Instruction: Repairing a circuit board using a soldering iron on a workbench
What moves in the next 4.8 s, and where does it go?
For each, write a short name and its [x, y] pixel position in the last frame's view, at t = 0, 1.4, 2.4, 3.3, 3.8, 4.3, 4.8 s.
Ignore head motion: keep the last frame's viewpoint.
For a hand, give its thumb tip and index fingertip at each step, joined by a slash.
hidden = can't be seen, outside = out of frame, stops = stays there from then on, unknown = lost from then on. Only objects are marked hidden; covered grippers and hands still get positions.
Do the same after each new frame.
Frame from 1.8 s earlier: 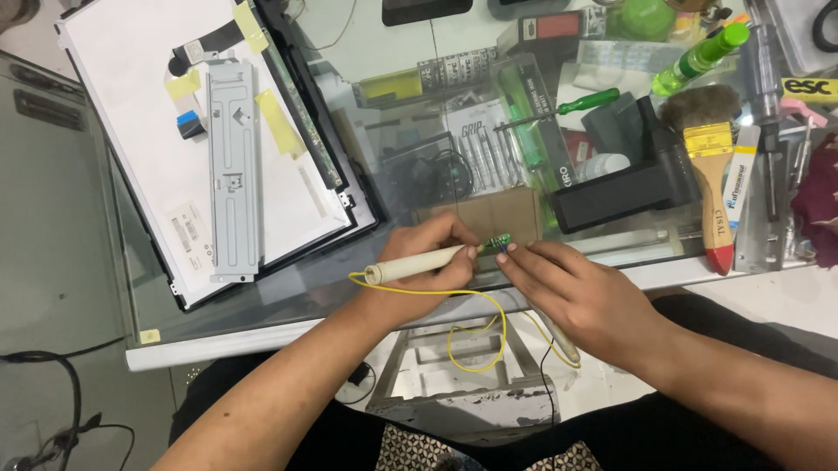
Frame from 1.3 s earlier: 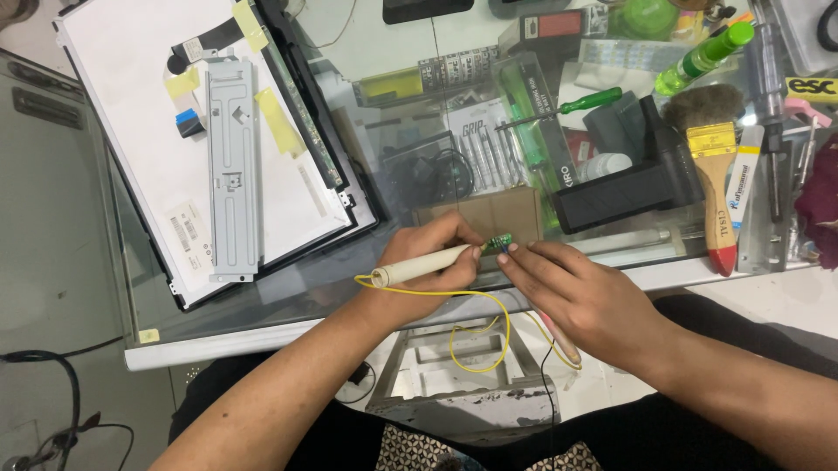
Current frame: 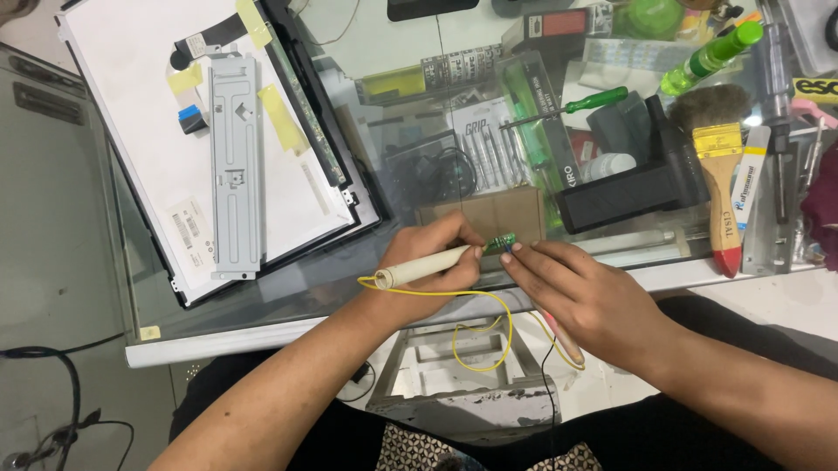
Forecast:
white tube probe with yellow wire: [426, 266] [423, 264] [422, 269] [422, 266] [422, 266] [420, 255] [419, 226]
left hand: [477, 249]/[477, 245] [475, 248]/[473, 248] [471, 250]/[471, 250] [471, 247]/[471, 246] [473, 247]/[472, 245] [470, 242]/[471, 246] [470, 228]/[472, 238]

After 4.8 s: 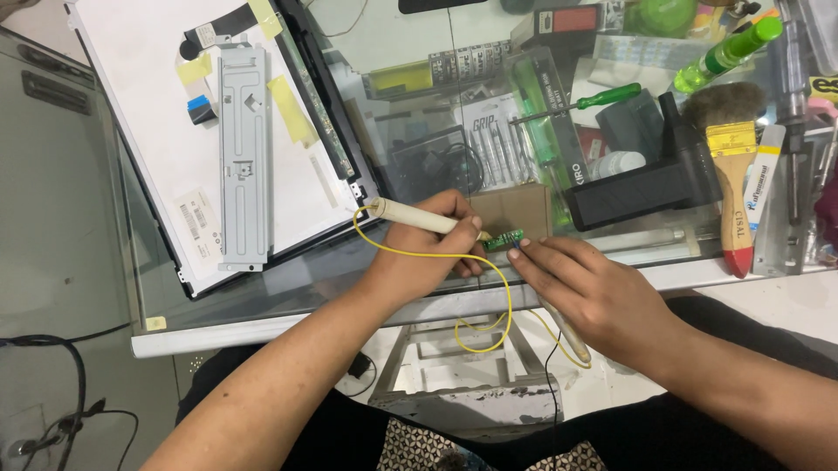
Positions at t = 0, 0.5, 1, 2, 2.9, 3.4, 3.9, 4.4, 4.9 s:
white tube probe with yellow wire: [427, 221] [427, 221] [423, 222] [424, 225] [423, 231] [435, 265] [436, 265] [427, 244] [426, 239]
left hand: [479, 224]/[480, 234] [480, 224]/[482, 235] [477, 225]/[479, 234] [478, 226]/[480, 238] [478, 230]/[480, 240] [487, 248]/[481, 245] [485, 248]/[478, 246] [478, 233]/[477, 239] [476, 231]/[480, 236]

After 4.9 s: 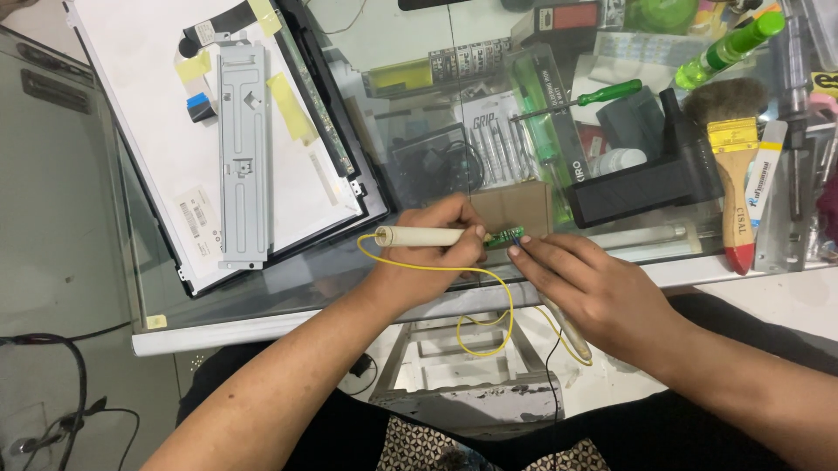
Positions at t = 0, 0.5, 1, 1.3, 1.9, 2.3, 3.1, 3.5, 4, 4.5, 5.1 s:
white tube probe with yellow wire: [427, 237] [427, 237] [427, 238] [428, 238] [432, 243] [431, 242] [421, 243] [423, 245] [426, 246] [420, 247] [409, 255]
left hand: [477, 229]/[480, 234] [478, 228]/[479, 234] [478, 229]/[478, 238] [479, 230]/[480, 236] [477, 238]/[473, 244] [479, 238]/[474, 243] [473, 235]/[466, 243] [473, 236]/[467, 245] [473, 237]/[467, 245] [470, 236]/[462, 247] [463, 240]/[456, 249]
right hand: [545, 278]/[512, 253] [546, 280]/[513, 253] [548, 277]/[513, 253] [547, 278]/[511, 252] [559, 289]/[522, 255] [554, 291]/[516, 252] stops

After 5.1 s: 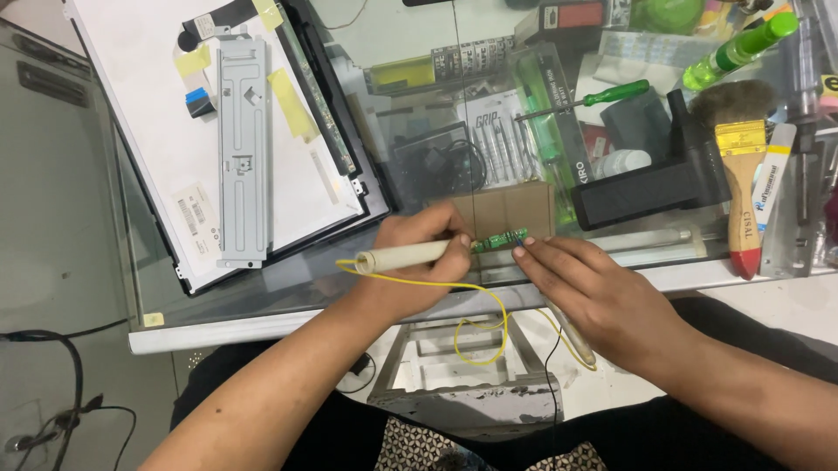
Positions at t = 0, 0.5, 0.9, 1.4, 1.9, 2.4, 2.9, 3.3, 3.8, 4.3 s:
white tube probe with yellow wire: [410, 255] [409, 251] [410, 250] [411, 248] [412, 246] [415, 249] [424, 238] [416, 233] [403, 237] [395, 258]
left hand: [464, 241]/[458, 250] [459, 240]/[455, 250] [461, 240]/[455, 250] [462, 237]/[454, 248] [464, 238]/[460, 247] [464, 239]/[458, 247] [471, 234]/[461, 245] [466, 233]/[460, 243] [462, 228]/[473, 227] [448, 250]/[442, 259]

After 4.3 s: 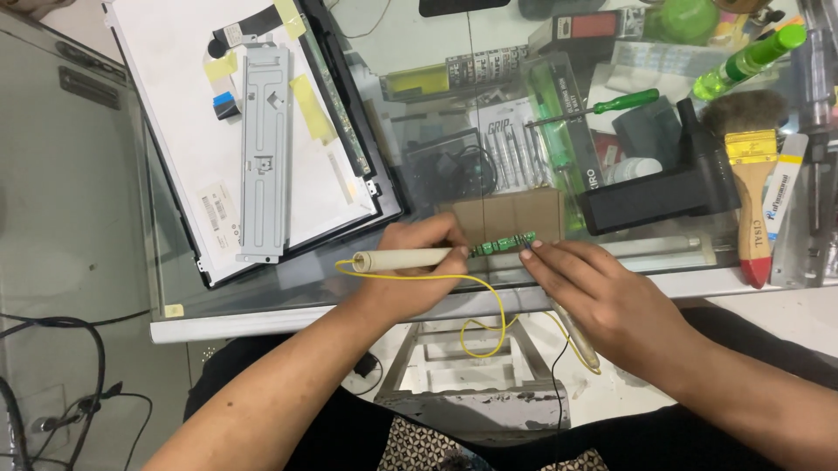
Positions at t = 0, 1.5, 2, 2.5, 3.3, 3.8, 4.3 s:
white tube probe with yellow wire: [407, 258] [410, 246] [411, 244] [404, 239] [395, 247] stops
left hand: [459, 252]/[453, 260] [463, 245]/[456, 255] [466, 242]/[458, 252] [460, 238]/[456, 247] [446, 253]/[441, 259] stops

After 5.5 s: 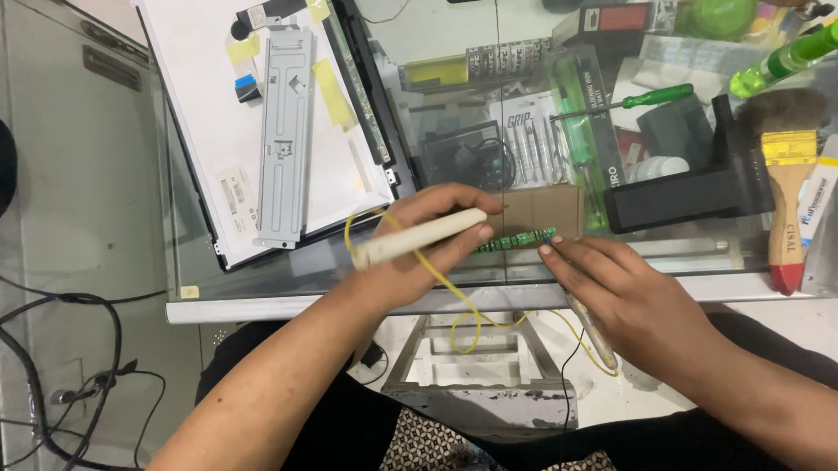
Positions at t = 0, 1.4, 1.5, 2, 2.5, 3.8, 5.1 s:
white tube probe with yellow wire: [422, 237] [484, 166] [484, 166] [483, 166] [482, 164] [418, 180] [446, 302]
translucent tester probe with indicator light: [589, 328] [590, 328] [590, 327] [590, 327] [591, 328] [588, 326] [630, 307]
left hand: [490, 229]/[495, 211] [500, 212]/[482, 225] [498, 212]/[484, 224] [499, 213]/[479, 226] [499, 212]/[480, 227] [454, 229]/[431, 245] [457, 273]/[476, 250]
right hand: [578, 287]/[543, 250] [585, 286]/[544, 250] [586, 295]/[544, 250] [585, 295]/[545, 250] [584, 295]/[544, 251] [596, 282]/[544, 253] [592, 282]/[574, 238]

